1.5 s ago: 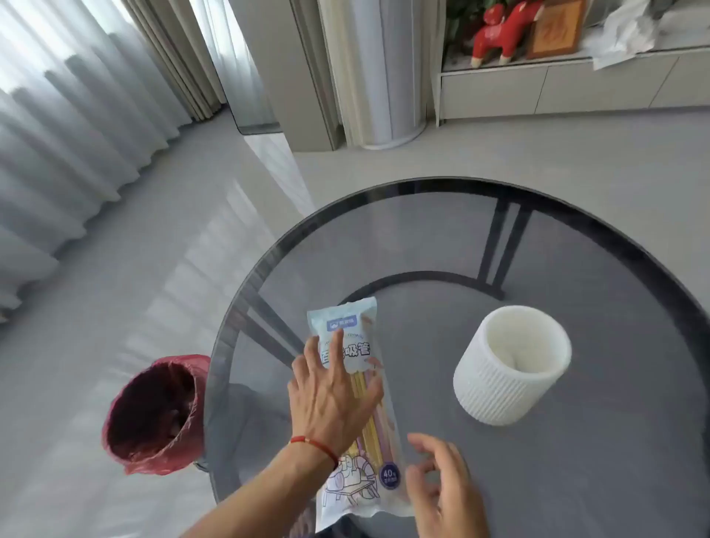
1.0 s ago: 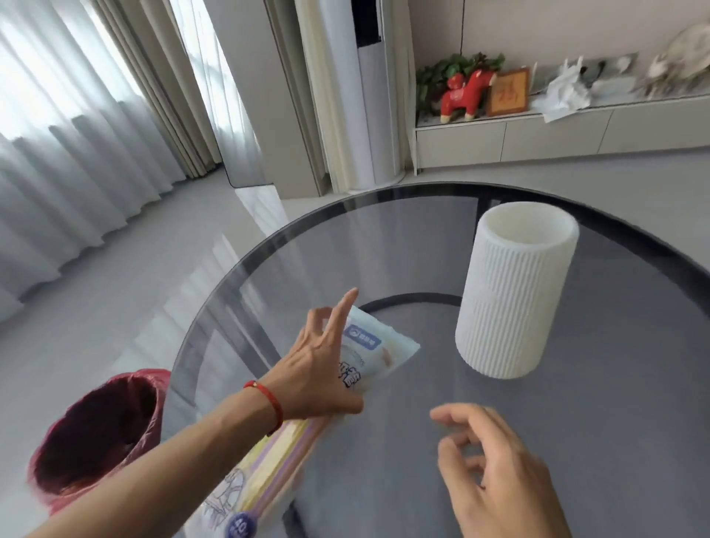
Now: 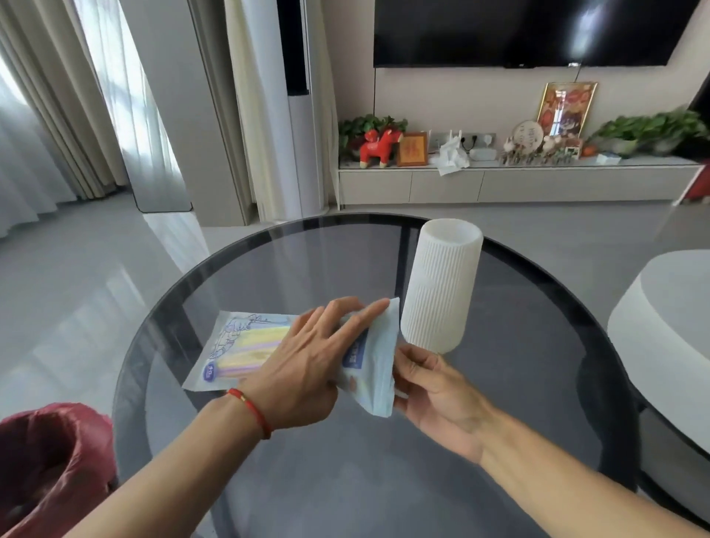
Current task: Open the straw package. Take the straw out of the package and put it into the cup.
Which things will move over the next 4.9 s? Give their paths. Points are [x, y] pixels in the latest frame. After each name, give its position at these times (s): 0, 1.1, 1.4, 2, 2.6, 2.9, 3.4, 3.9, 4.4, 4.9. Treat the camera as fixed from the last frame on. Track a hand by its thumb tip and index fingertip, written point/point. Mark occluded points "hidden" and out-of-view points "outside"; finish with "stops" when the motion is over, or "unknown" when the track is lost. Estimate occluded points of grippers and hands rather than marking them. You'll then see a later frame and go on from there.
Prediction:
light blue plastic straw package: [294, 355] [289, 377] [277, 381] [260, 378] [256, 377] [239, 377] [236, 376] [230, 382] [222, 391] [225, 393]
bunch of yellow, green and blue straws: hidden hidden hidden hidden [378, 360] [387, 355] [405, 337] [457, 335] [568, 261] [446, 298]
left hand: [327, 377]/[381, 299] [372, 395]/[353, 408] [362, 385]/[345, 400] [313, 407]/[327, 339] [320, 403]/[327, 343] [307, 397]/[319, 345] [304, 388]/[319, 343] [301, 395]/[319, 354] [304, 401]/[324, 363] [309, 404]/[330, 364]
right hand: [388, 352]/[376, 362] [375, 389]/[404, 420] [370, 388]/[383, 373] [375, 359]/[370, 358] [384, 361]/[381, 346] [406, 350]/[407, 345] [426, 321]/[425, 325] [464, 310]/[450, 329] [541, 237]/[531, 268] [419, 298]/[446, 319]

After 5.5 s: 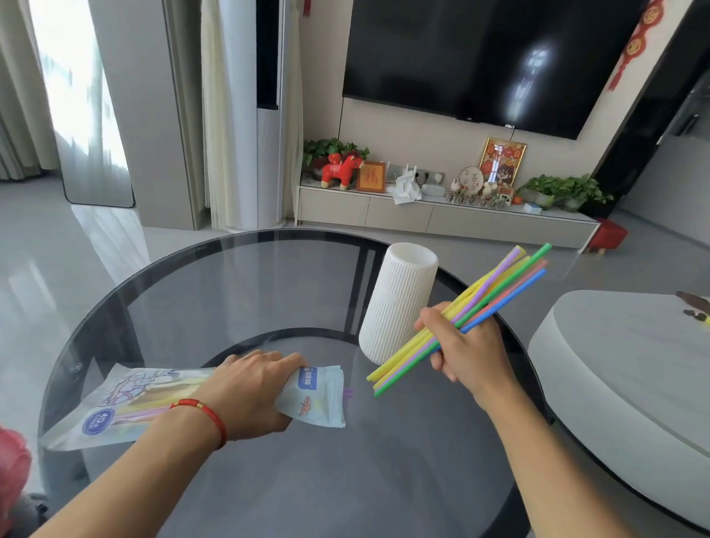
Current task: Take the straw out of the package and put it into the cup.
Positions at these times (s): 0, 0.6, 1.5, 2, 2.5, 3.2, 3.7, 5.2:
light blue plastic straw package: [200, 402] [199, 399] [194, 395] [204, 342] [199, 372] [186, 385] [187, 394] [191, 400]
bunch of yellow, green and blue straws: [460, 319] [543, 250] [418, 255] stops
bunch of purple, yellow and red straws: hidden hidden hidden hidden [341, 369] [349, 359] [370, 368] [566, 224]
left hand: [290, 408]/[306, 370] [293, 403]/[309, 363] [287, 400]/[303, 359] [263, 399]/[318, 336] [257, 407]/[298, 333] [310, 383]/[304, 368] [325, 391]/[311, 386] [346, 404]/[345, 371]
right hand: [425, 315]/[424, 333] [499, 227]/[478, 242] [507, 246]/[479, 254] [348, 370]/[330, 390] [362, 368]/[353, 363] [397, 345]/[390, 346] [349, 356]/[342, 368] [503, 211]/[489, 226]

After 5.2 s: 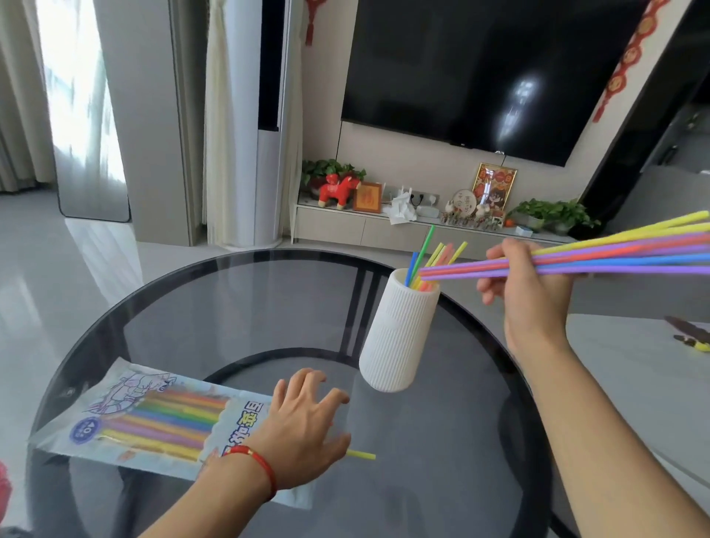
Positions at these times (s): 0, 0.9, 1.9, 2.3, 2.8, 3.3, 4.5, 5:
light blue plastic straw package: [189, 430] [189, 430] [185, 380] [189, 426] [181, 437] [162, 436] [153, 453] [161, 454]
bunch of purple, yellow and red straws: [566, 257] [419, 280] hidden hidden hidden hidden hidden hidden
bunch of red, teal, green and pink straws: hidden hidden [338, 435] [340, 420] [338, 410] [344, 400] [469, 327] [418, 340]
left hand: [348, 433]/[346, 397] [313, 481]/[322, 388] [267, 464]/[319, 380] [268, 469]/[308, 374] [328, 422]/[324, 399] [311, 404]/[291, 412] [318, 443]/[305, 430] [326, 450]/[313, 433]
right hand: [504, 243]/[491, 257] [475, 263]/[461, 279] [334, 416]/[315, 431] [338, 413]/[330, 407] [350, 410]/[345, 400] [387, 364]/[360, 375] [436, 324]/[434, 343] [388, 357]/[399, 381]

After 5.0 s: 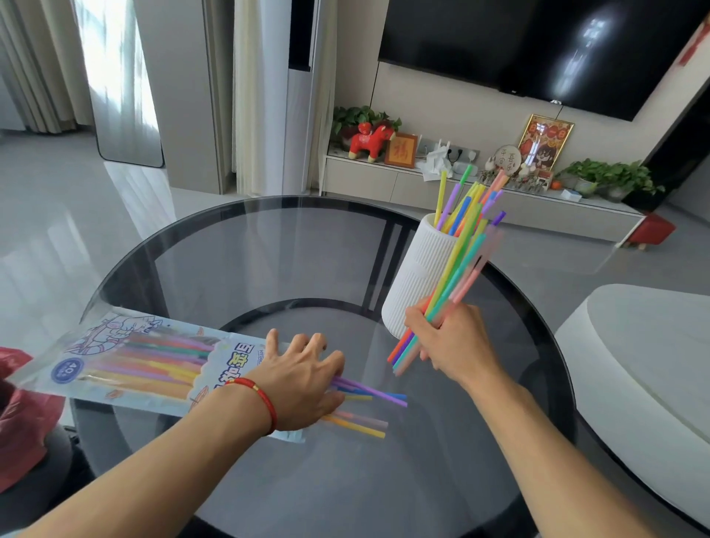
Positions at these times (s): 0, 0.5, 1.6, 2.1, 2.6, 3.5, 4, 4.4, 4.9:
light blue plastic straw package: [175, 368] [175, 368] [175, 368] [175, 368] [175, 368] [211, 362] [191, 364] stops
bunch of red, teal, green and pink straws: [447, 291] [472, 302] [524, 164] [453, 221] [457, 214] hidden hidden hidden hidden
bunch of purple, blue, yellow and pink straws: hidden hidden hidden hidden hidden [351, 383] [363, 375] [402, 376] [407, 331]
left hand: [344, 389]/[332, 372] [366, 389]/[351, 374] [376, 325]/[374, 307] [374, 325]/[373, 304] [342, 413]/[347, 329] [321, 430]/[346, 335] [316, 432]/[337, 348] [346, 363]/[328, 363] [356, 348]/[337, 357]
right hand: [413, 306]/[423, 331] [426, 318]/[424, 336] [482, 162]/[484, 191] [450, 185]/[455, 162] [449, 246]/[442, 245] [336, 377]/[359, 395] [386, 386]/[408, 407] [425, 347]/[401, 390] [377, 327]/[371, 333]

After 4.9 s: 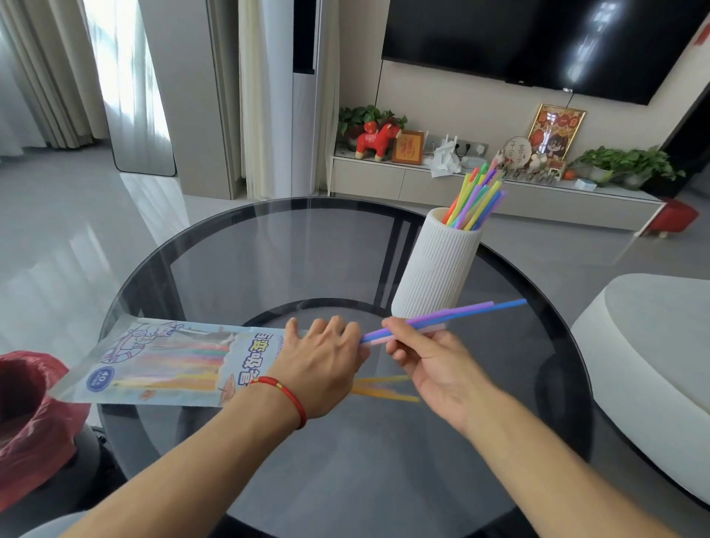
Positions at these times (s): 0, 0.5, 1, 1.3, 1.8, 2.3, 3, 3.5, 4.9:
light blue plastic straw package: [205, 364] [186, 371] [184, 371] [184, 371] [184, 371] [184, 371] [184, 371] [184, 371] [218, 345]
bunch of purple, blue, yellow and pink straws: [416, 325] [485, 299] [455, 280] [452, 285] [448, 297] [494, 296] [555, 165] [460, 215] hidden
left hand: [365, 343]/[347, 353] [352, 360]/[337, 348] [359, 365]/[347, 346] [361, 367]/[350, 343] [361, 369]/[352, 344] [366, 365]/[359, 340] [372, 345]/[370, 322] [368, 345]/[367, 322] [334, 401]/[362, 312]
right hand: [386, 322]/[380, 328] [429, 299]/[418, 317] [414, 290]/[428, 320] [408, 294]/[424, 325] [422, 294]/[426, 315] [459, 289]/[450, 305] [510, 171]/[500, 189] [495, 148]/[508, 124] [343, 375]/[360, 383]

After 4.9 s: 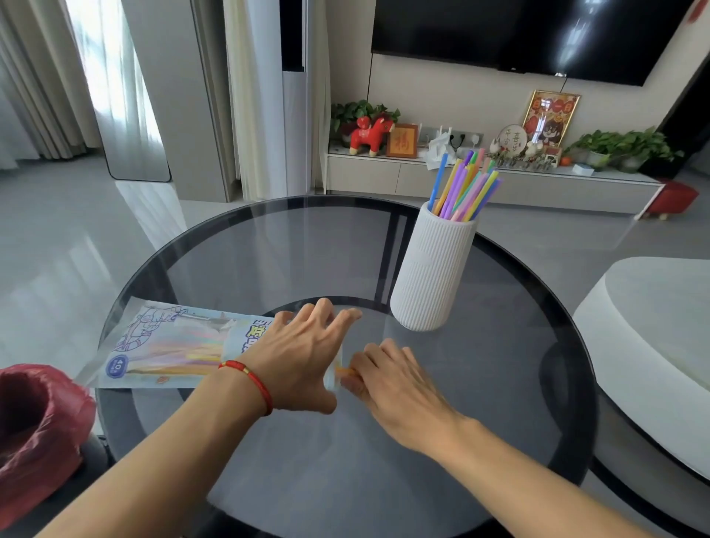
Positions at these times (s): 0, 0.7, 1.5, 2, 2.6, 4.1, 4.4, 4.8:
light blue plastic straw package: [216, 349] [205, 354] [200, 367] [192, 372] stops
bunch of yellow, orange and pale pink straws: [342, 373] [359, 369] [412, 333] [515, 266] [443, 299] [457, 197] [454, 206] [454, 206]
left hand: [335, 399]/[359, 309] [327, 403]/[354, 334] [365, 350]/[342, 355] [353, 373]/[339, 355] [358, 369]/[352, 351] [359, 340]/[366, 312] [359, 341]/[366, 315] [340, 440]/[352, 331]
right hand: [343, 373]/[362, 380] [371, 354]/[376, 376] [399, 323]/[373, 330] [480, 250]/[467, 281] [410, 297]/[433, 329] [481, 140]/[481, 143] [444, 178]/[453, 144] [424, 260]/[416, 263]

